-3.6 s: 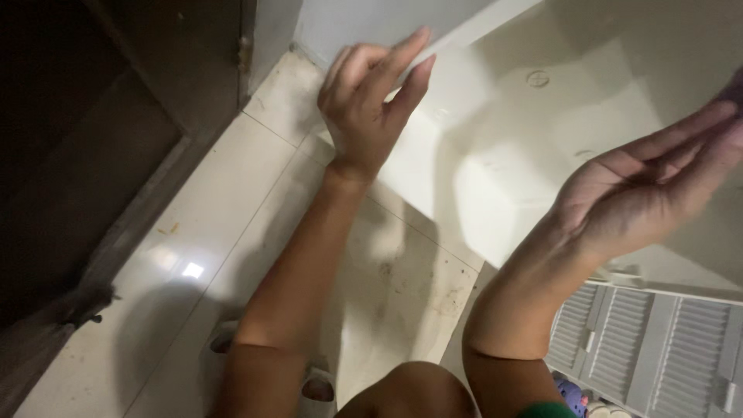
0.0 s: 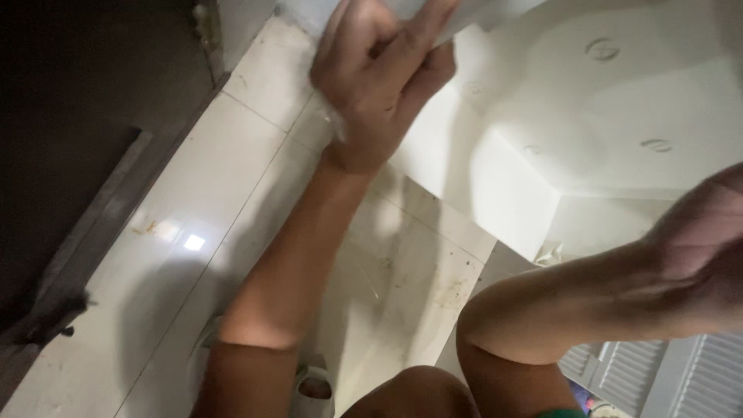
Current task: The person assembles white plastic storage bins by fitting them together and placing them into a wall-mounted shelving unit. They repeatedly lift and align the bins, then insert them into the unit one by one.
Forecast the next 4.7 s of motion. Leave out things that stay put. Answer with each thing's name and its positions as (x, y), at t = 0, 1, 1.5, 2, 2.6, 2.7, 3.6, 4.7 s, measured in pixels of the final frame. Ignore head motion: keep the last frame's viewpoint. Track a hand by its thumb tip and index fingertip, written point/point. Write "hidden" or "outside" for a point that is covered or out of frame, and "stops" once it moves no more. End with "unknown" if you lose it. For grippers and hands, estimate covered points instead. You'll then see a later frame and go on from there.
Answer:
white plastic storage bin: (586, 122) (633, 112) outside outside outside outside outside outside
left hand: (453, 33)/outside (484, 32)/outside (452, 72)/(466, 8) outside outside outside unknown

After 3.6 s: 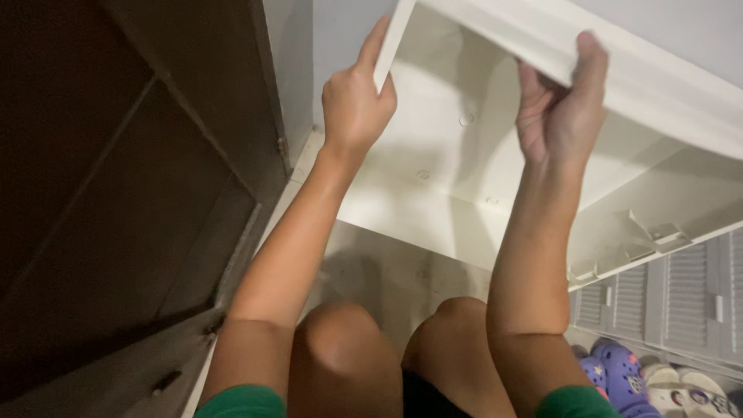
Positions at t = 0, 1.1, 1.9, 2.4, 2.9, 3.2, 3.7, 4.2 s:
white plastic storage bin: (534, 139) (550, 130) (503, 131) (494, 141) (478, 127) (484, 126) (481, 130) (481, 140)
left hand: (379, 75)/(379, 13) (382, 94)/(386, 44) (356, 73)/(351, 59) (356, 67)/(351, 58) (364, 63)/(362, 57) (367, 59)/(363, 51) (351, 65)/(347, 54) (349, 74)/(350, 60)
right hand: (593, 40)/(571, 28) (537, 102)/(524, 100) (672, 208)/(664, 189) (651, 247)/(641, 207) (534, 164)/(543, 158) (532, 159)/(545, 152) (556, 240)/(573, 226) (592, 235)/(594, 222)

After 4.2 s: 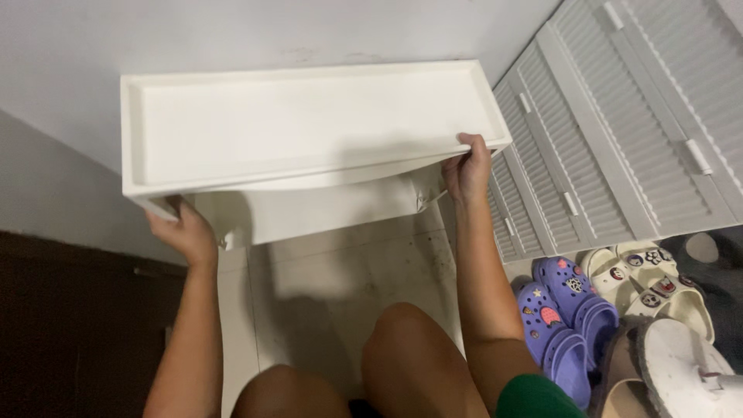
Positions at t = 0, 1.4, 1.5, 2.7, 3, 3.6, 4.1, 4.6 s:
white plastic storage bin: (316, 149) (343, 143) (347, 151) (353, 152) (357, 151) (351, 139) (355, 145) (344, 140)
left hand: (180, 196)/(169, 187) (311, 186)/(328, 130) (311, 185)/(331, 135) (337, 196)/(335, 140) (338, 198)/(337, 142) (343, 196)/(335, 144) (335, 194)/(338, 144) (339, 192)/(331, 137)
right hand: (465, 134)/(460, 120) (458, 155)/(458, 153) (455, 159)/(456, 158) (449, 170)/(446, 167) (455, 151)/(450, 152) (459, 109)/(485, 84) (525, 187)/(495, 191) (501, 57)/(496, 80)

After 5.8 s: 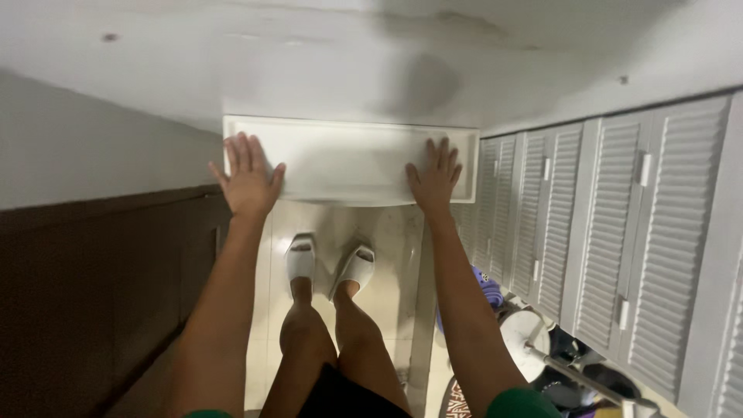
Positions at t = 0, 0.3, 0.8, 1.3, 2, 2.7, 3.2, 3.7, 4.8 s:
white plastic storage bin: (351, 160) (388, 152) (421, 154) (416, 160) (389, 174) (370, 162) (280, 201) stops
left hand: (281, 167)/(251, 137) (252, 161)/(237, 141) (246, 154)/(232, 140) (255, 148)/(240, 134) (261, 152)/(251, 141) (300, 198)/(271, 164) (314, 233)/(308, 207) (311, 285)/(315, 274) outside
right hand: (405, 165)/(428, 138) (328, 166)/(341, 163) (251, 109)/(265, 123) (293, 119)/(301, 125) (482, 186)/(493, 177) (421, 208)/(456, 191) (408, 258)/(443, 218) (397, 287)/(413, 267) outside

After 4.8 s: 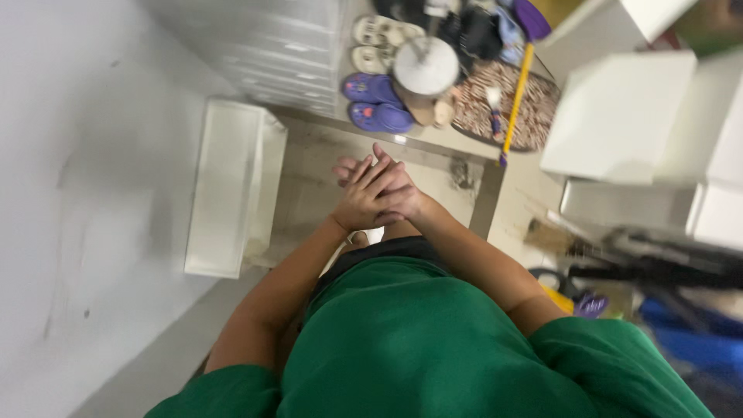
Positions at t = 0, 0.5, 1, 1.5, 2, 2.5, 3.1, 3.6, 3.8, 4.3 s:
white plastic storage bin: (662, 211) (662, 211) (662, 211) (662, 211) (662, 211) (662, 211) outside outside outside outside
left hand: (406, 219)/(413, 190) (433, 218)/(450, 198) (574, 194)/(567, 193) (690, 185)/(703, 177) (721, 164)/(738, 156) outside (729, 130)/(741, 87) outside (734, 126)/outside (660, 105)/(676, 53)
right hand: (379, 147)/(342, 163) (482, 197)/(456, 186) (571, 203)/(567, 187) (675, 192)/(677, 177) (709, 164)/(712, 153) outside outside outside outside outside

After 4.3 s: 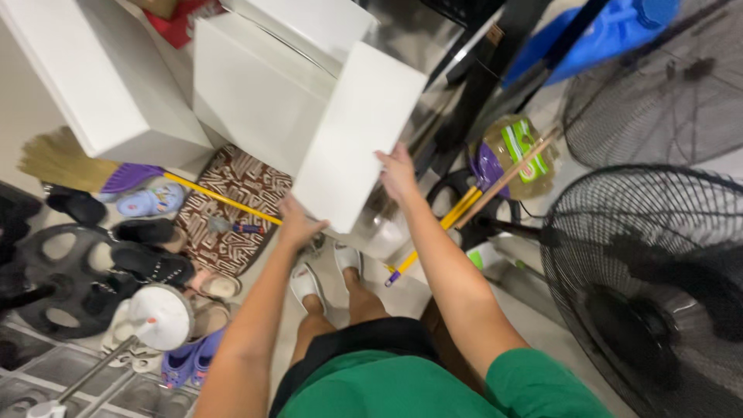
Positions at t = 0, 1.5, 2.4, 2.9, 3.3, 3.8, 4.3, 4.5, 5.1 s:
white plastic storage bin: (358, 139) (247, 257) (206, 379) outside outside outside outside outside outside
left hand: (330, 222)/(287, 188) (226, 338)/(179, 337) outside outside outside outside outside outside outside
right hand: (376, 153)/(382, 138) (263, 246)/(249, 233) (249, 341)/(234, 336) outside outside outside outside outside outside

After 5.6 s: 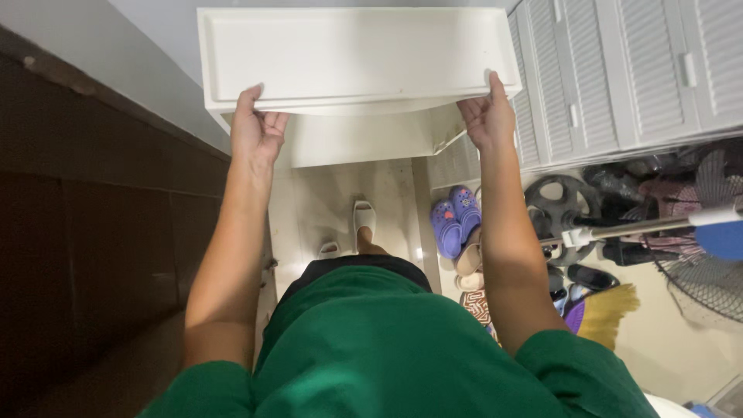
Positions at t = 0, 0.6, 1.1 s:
left hand: (257, 87)/(264, 84) (255, 92)/(260, 88) (263, 103)/(265, 99)
right hand: (491, 76)/(477, 76) (472, 80)/(470, 77) (470, 84)/(467, 82)

